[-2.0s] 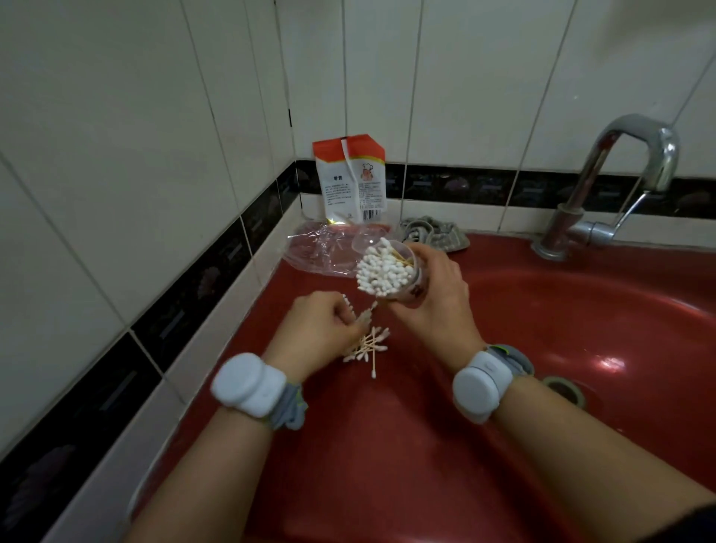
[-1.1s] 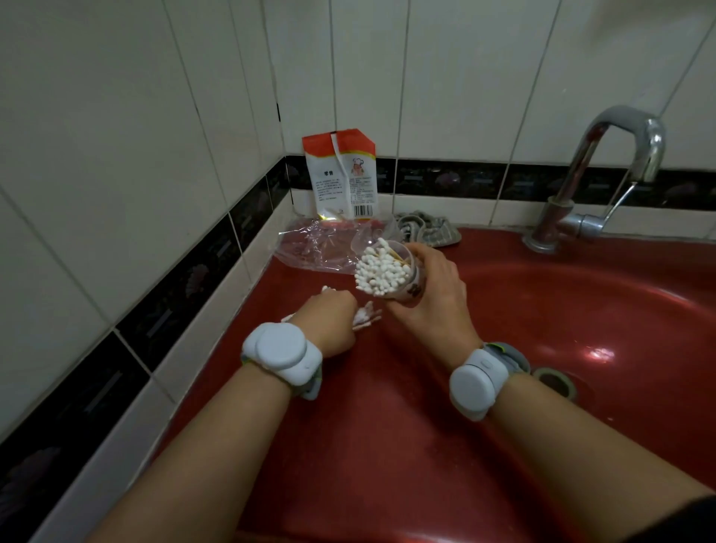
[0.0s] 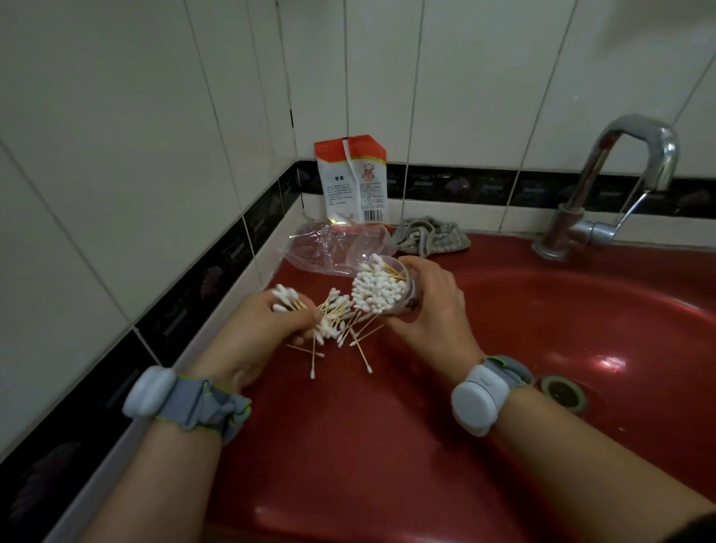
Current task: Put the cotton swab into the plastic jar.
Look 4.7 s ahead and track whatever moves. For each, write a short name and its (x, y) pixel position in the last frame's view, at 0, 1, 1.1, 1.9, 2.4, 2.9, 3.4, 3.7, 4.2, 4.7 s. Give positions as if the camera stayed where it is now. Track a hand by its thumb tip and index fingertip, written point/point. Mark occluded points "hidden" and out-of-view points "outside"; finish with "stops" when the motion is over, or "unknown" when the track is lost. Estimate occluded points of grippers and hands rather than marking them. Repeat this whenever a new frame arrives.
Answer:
clear plastic jar of cotton swabs: (386, 287) (381, 291) (380, 292) (367, 299) (374, 296) (376, 302) (383, 283) (390, 281) (393, 283) (395, 280)
bunch of cotton swabs: (300, 309) (342, 281) (342, 282) (348, 284) hidden hidden hidden hidden hidden hidden
left hand: (312, 318)/(319, 319) (367, 272)/(362, 273) (366, 277)/(364, 275) (303, 244)/(307, 220) (353, 263)/(355, 252) (367, 271)/(342, 221) (304, 276)/(305, 261) (284, 339)/(292, 345) (327, 349)/(304, 353) (291, 337)/(284, 342)
right hand: (379, 313)/(397, 261) (372, 317)/(383, 262) (371, 319)/(382, 264) (360, 326)/(369, 270) (363, 320)/(374, 268) (355, 329)/(364, 274) (372, 312)/(394, 258) (369, 308)/(401, 257) (374, 310)/(405, 258) (377, 308)/(408, 258)

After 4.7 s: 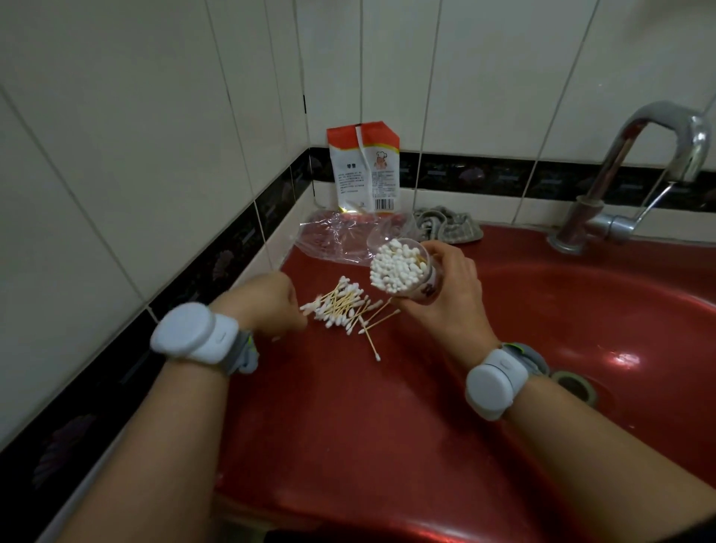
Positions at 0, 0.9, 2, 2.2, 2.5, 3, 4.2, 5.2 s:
clear plastic jar of cotton swabs: (406, 269) (400, 269) (423, 260) (426, 258) (429, 260) (419, 263) (412, 268) (400, 272)
bunch of cotton swabs: hidden hidden (357, 276) (363, 268) (379, 259) (395, 249) hidden hidden
left hand: (301, 322)/(293, 327) (325, 303)/(321, 299) (365, 281)/(375, 294) (371, 281)/(380, 288) (377, 266)/(374, 274) (395, 250)/(387, 248) (393, 211)/(384, 211) (334, 179)/(355, 171)
right hand: (387, 296)/(419, 247) (378, 294)/(413, 246) (404, 282)/(441, 240) (406, 282)/(445, 239) (416, 283)/(448, 239) (413, 289)/(430, 239) (399, 292)/(414, 242) (391, 294)/(407, 244)

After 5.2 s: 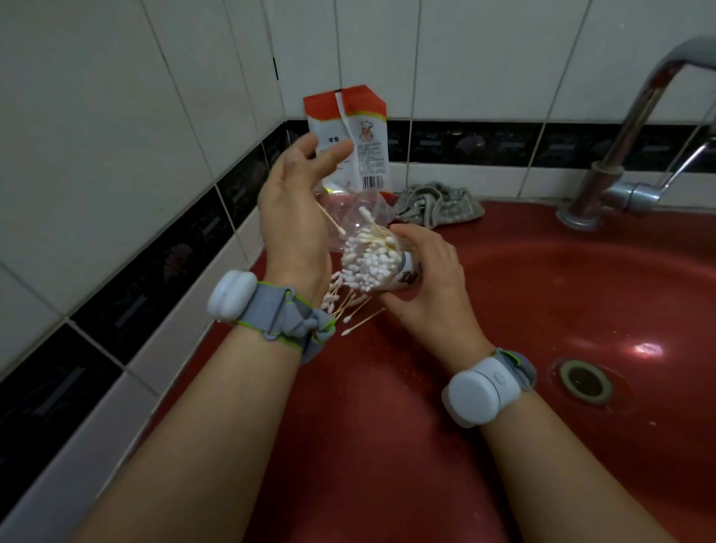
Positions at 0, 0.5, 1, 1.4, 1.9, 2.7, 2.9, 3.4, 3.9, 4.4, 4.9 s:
clear plastic jar of cotton swabs: (383, 261) (391, 261) (384, 259) (394, 258) (383, 257) (383, 261) (389, 264) (410, 268) (402, 246) stops
left hand: (295, 153)/(322, 142) (359, 186)/(368, 169) (329, 184)/(343, 169) (368, 203)/(373, 190) (342, 171)/(353, 175) (362, 216)/(359, 219) (380, 236)/(372, 242) (419, 212)/(392, 167) (312, 282)/(300, 293) (311, 302)/(305, 303) (307, 284)/(300, 287)
right hand: (373, 287)/(391, 228) (371, 287)/(392, 228) (372, 286)/(396, 228) (369, 284)/(395, 226) (371, 286)/(392, 229) (375, 288)/(391, 226) (372, 289)/(386, 225) (374, 287)/(392, 235) (383, 275)/(421, 217) (379, 281)/(414, 222) (380, 280)/(414, 222)

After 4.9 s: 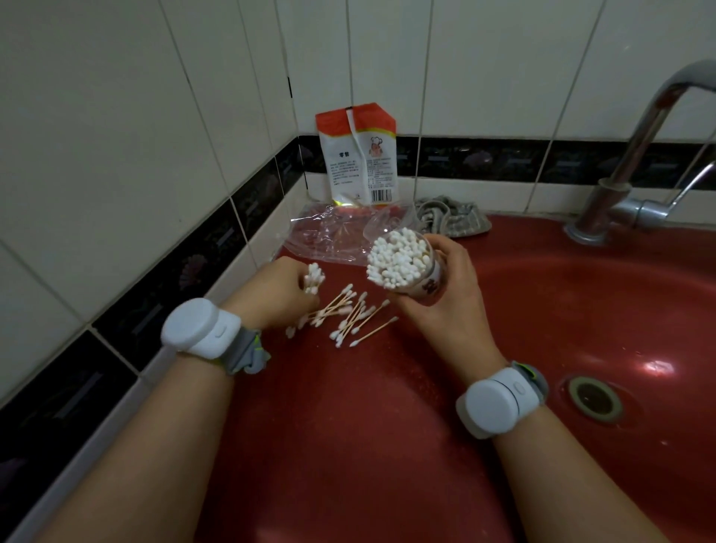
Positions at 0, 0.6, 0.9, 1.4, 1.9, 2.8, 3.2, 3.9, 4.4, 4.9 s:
clear plastic jar of cotton swabs: (406, 263) (401, 266) (401, 267) (395, 274) (383, 285) (390, 285) (392, 282) (397, 286) (385, 281) (389, 279)
bunch of cotton swabs: (310, 291) (288, 280) (296, 244) (329, 236) (351, 239) (359, 254) (359, 251) hidden hidden hidden
left hand: (317, 295)/(309, 298) (291, 289)/(302, 300) (308, 255)/(313, 254) (344, 238)/(341, 234) (362, 236)/(359, 235) (382, 260)/(380, 257) (375, 244)/(374, 245) (383, 236)/(399, 214) (364, 202)/(363, 181) (375, 232)/(383, 215)
right hand: (388, 293)/(423, 236) (384, 295)/(419, 226) (387, 294)/(408, 233) (388, 303)/(392, 250) (389, 308)/(378, 257) (384, 310)/(387, 247) (381, 310)/(393, 243) (376, 309)/(389, 255) (373, 309)/(388, 251) (370, 304)/(393, 246)

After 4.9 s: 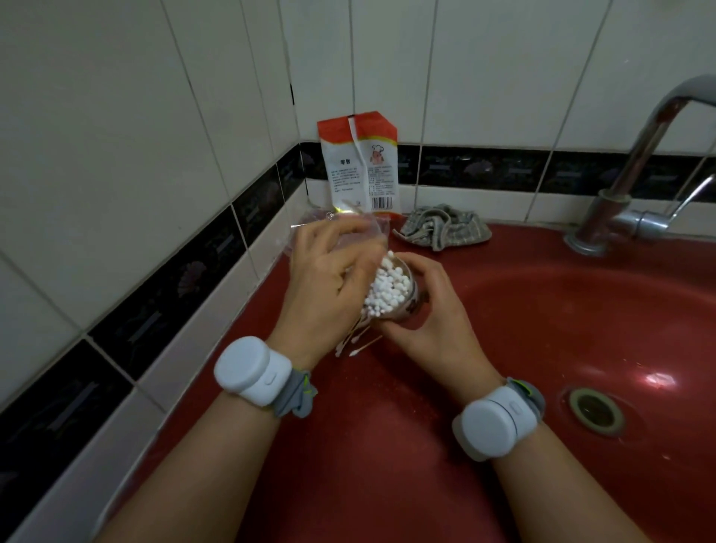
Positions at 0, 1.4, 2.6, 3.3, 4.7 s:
clear plastic jar of cotton swabs: (390, 289) (416, 266) (416, 268) (402, 291) (396, 298)
bunch of cotton swabs: (357, 338) (380, 321) (328, 287) (331, 300) (308, 291)
left hand: (377, 242)/(385, 225) (369, 332)/(358, 318) (337, 285)/(338, 291) (338, 299)/(338, 303) (321, 300)/(323, 308)
right hand: (371, 314)/(395, 256) (400, 294)/(435, 238) (397, 294)/(431, 242) (381, 316)/(417, 252) (376, 317)/(404, 259)

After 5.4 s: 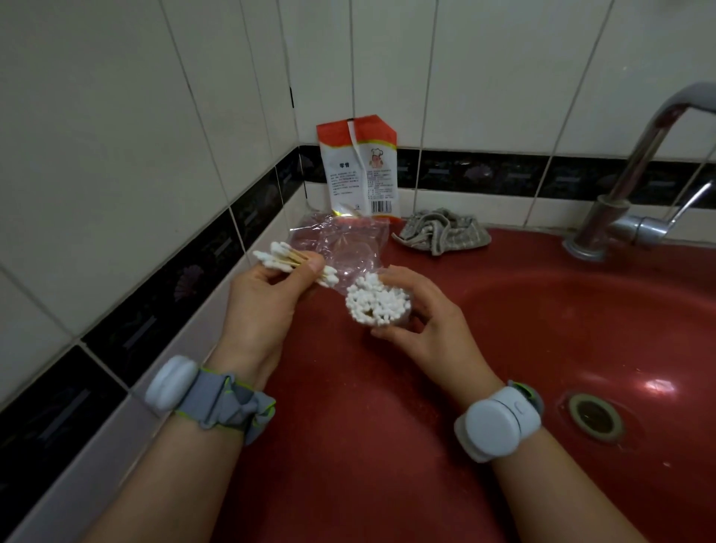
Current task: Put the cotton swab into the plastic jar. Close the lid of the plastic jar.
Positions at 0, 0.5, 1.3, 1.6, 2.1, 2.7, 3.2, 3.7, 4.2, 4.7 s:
clear plastic jar of cotton swabs: (379, 301) (369, 311) (374, 307) (371, 312) (374, 308) (372, 309) (372, 304) (386, 307) (382, 299) (383, 315)
bunch of cotton swabs: (298, 263) (334, 265) (343, 283) (347, 291) (356, 273) hidden hidden hidden hidden hidden
left hand: (317, 260)/(320, 256) (354, 257)/(362, 256) (372, 284)/(372, 270) (373, 291)/(376, 278) (382, 281)/(368, 236) (350, 240)/(367, 221) (364, 254)/(351, 261) (383, 266)/(380, 223) (379, 291)/(371, 240) (401, 317)/(378, 243)
right hand: (372, 332)/(378, 276) (370, 331)/(364, 287) (362, 336)/(384, 256) (359, 340)/(371, 273) (361, 342)/(382, 267) (359, 345)/(371, 275) (363, 335)/(378, 269) (360, 334)/(378, 267) (357, 334)/(375, 275) (397, 304)/(385, 285)

